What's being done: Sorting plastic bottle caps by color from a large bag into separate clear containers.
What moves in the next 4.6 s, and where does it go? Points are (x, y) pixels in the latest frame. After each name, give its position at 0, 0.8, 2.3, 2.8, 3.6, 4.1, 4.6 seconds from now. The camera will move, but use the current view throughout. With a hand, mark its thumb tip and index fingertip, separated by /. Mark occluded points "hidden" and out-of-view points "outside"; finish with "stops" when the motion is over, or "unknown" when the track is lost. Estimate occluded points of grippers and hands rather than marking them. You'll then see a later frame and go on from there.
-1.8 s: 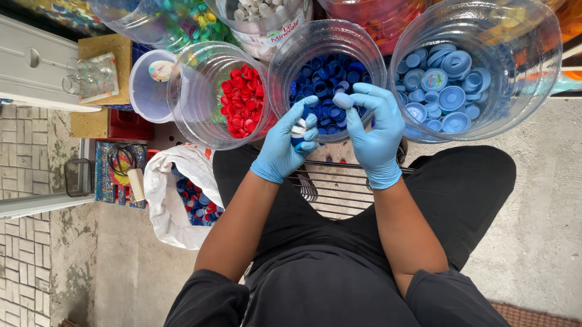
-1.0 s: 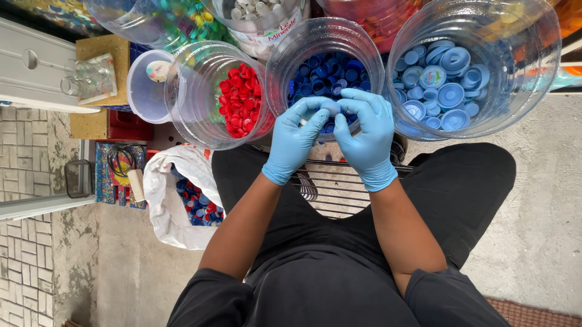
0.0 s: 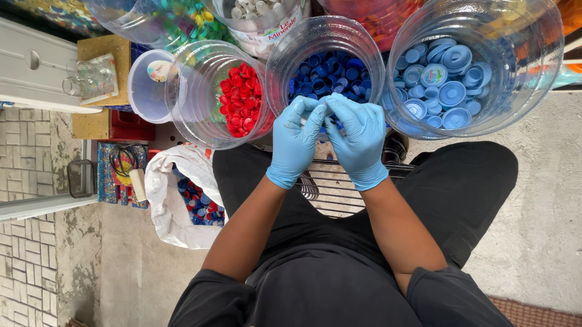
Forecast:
light blue bottle cap: (326, 105) hidden hidden hidden (367, 137) hidden hidden
left hand: (324, 104)/(325, 108) (324, 115)/(325, 119) (315, 122)/(327, 129) (314, 119)/(322, 127) (297, 152)/(307, 156) (296, 166)/(305, 169) (299, 171)/(308, 171)
right hand: (327, 109)/(328, 96) (318, 120)/(328, 118) (306, 147)/(318, 127) (311, 134)/(315, 110) (348, 144)/(383, 124) (514, 170)/(560, 184) (503, 103)/(531, 76)

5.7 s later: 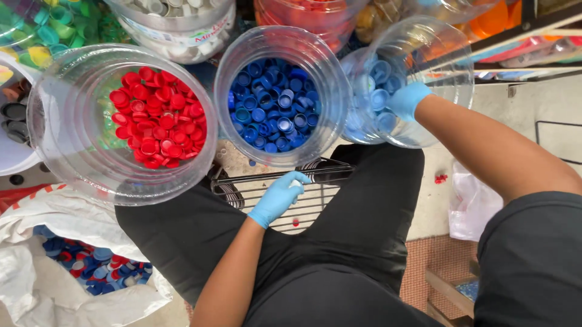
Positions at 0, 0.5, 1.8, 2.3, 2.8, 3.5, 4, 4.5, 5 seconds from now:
handful of white and blue caps: (296, 185) (301, 185) (293, 176) (302, 175) (299, 180) (283, 206) (249, 243) (248, 231) (272, 248)
white bottle cap: hidden hidden hidden hidden (297, 178) (303, 172) outside hidden hidden
white bottle cap: hidden hidden hidden hidden hidden hidden (249, 229) (270, 229) (293, 230)
left hand: (301, 191)/(308, 183) (306, 190)/(316, 182) (302, 176)/(306, 176) (311, 177)/(314, 177) (307, 184)/(310, 161) (286, 187)/(293, 174) (257, 234)/(263, 213) (252, 215)/(245, 187) (276, 224)/(276, 197)
right hand: (389, 102)/(397, 105) (398, 113)/(397, 110) unknown

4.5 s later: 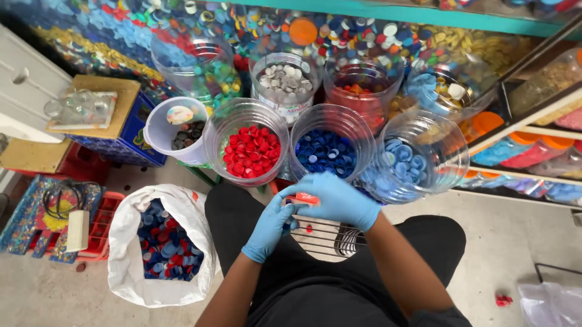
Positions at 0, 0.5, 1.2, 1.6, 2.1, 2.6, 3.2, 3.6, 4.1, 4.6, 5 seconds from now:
handful of white and blue caps: (288, 221) (303, 234) (288, 237) (285, 240) (282, 216) (276, 219) (269, 222) (263, 225) (272, 231) hidden hidden
white bottle cap: (305, 211) (322, 208) (376, 154) (326, 39) hidden hidden hidden hidden hidden hidden hidden
dark blue bottle cap: hidden hidden hidden (286, 220) (286, 198) (307, 201) (313, 61) (289, 85) stops
white bottle cap: hidden hidden hidden hidden hidden hidden hidden (265, 209) (278, 153) (291, 99) (295, 70)
turquoise bottle cap: hidden hidden hidden hidden hidden hidden hidden hidden (270, 233) (260, 233) (259, 227)
left hand: (295, 206)/(295, 190) (310, 211)/(314, 195) (296, 231)/(306, 203) (291, 216)/(302, 210) (287, 223)/(291, 193) (308, 227)/(308, 201) (292, 221)/(298, 201) (256, 202)/(270, 188) (273, 196)/(279, 179) (261, 197)/(269, 193) (266, 216)/(266, 196)
right hand: (293, 213)/(288, 195) (318, 213)/(316, 201) (377, 161)/(375, 141) (328, 40)/(345, 57) (306, 185)/(293, 169) (295, 244)/(285, 225) (302, 100)/(300, 93) unknown

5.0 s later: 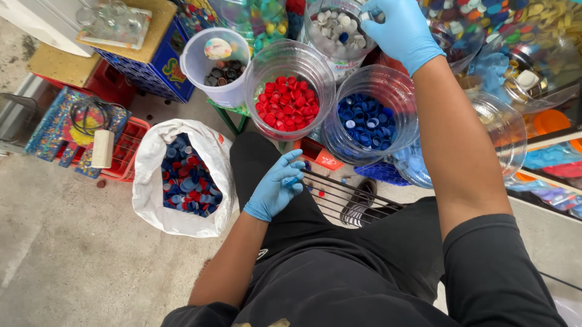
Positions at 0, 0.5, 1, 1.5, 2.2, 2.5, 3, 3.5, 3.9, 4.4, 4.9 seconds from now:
dark blue bottle cap: (343, 37) (343, 37) (348, 43) (360, 16) hidden hidden hidden hidden hidden hidden hidden
turquoise bottle cap: (289, 182) (320, 180) hidden hidden (343, 163) (349, 168) (505, 130) (531, 130) hidden hidden hidden
left hand: (300, 172)/(301, 152) (329, 169)/(334, 163) (336, 178)/(346, 166) (346, 169)/(350, 165) (341, 178)/(356, 149) (343, 184)/(356, 147) (331, 173)/(336, 146) (277, 153)/(282, 135) (180, 173)/(181, 169) (183, 184)/(198, 188) (210, 163)/(194, 173)
right hand: (366, 20)/(378, 22) (373, 1)/outside (356, 42)/(351, 46) (367, 21)/(366, 18) (385, 134)/(378, 119) (351, 175)/(351, 157) (498, 133)/(508, 113) (526, 134)/(536, 119) (502, 131)/(514, 110) (383, 175)/(375, 165) (348, 198)/(343, 191)

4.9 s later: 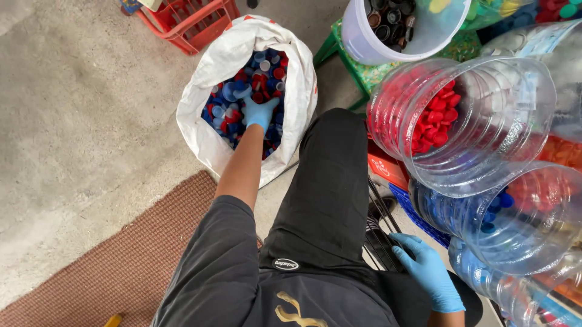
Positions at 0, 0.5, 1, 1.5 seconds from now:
handful of red and blue caps: hidden (251, 109) (247, 124) (325, 176)
left hand: (275, 98)/(248, 91) (258, 109)/(254, 109) (238, 90)/(253, 103) (349, 158)/(357, 146)
right hand: (395, 251)/(392, 237) (397, 250)/(394, 236) (401, 256)/(398, 239) (405, 256)/(409, 239)

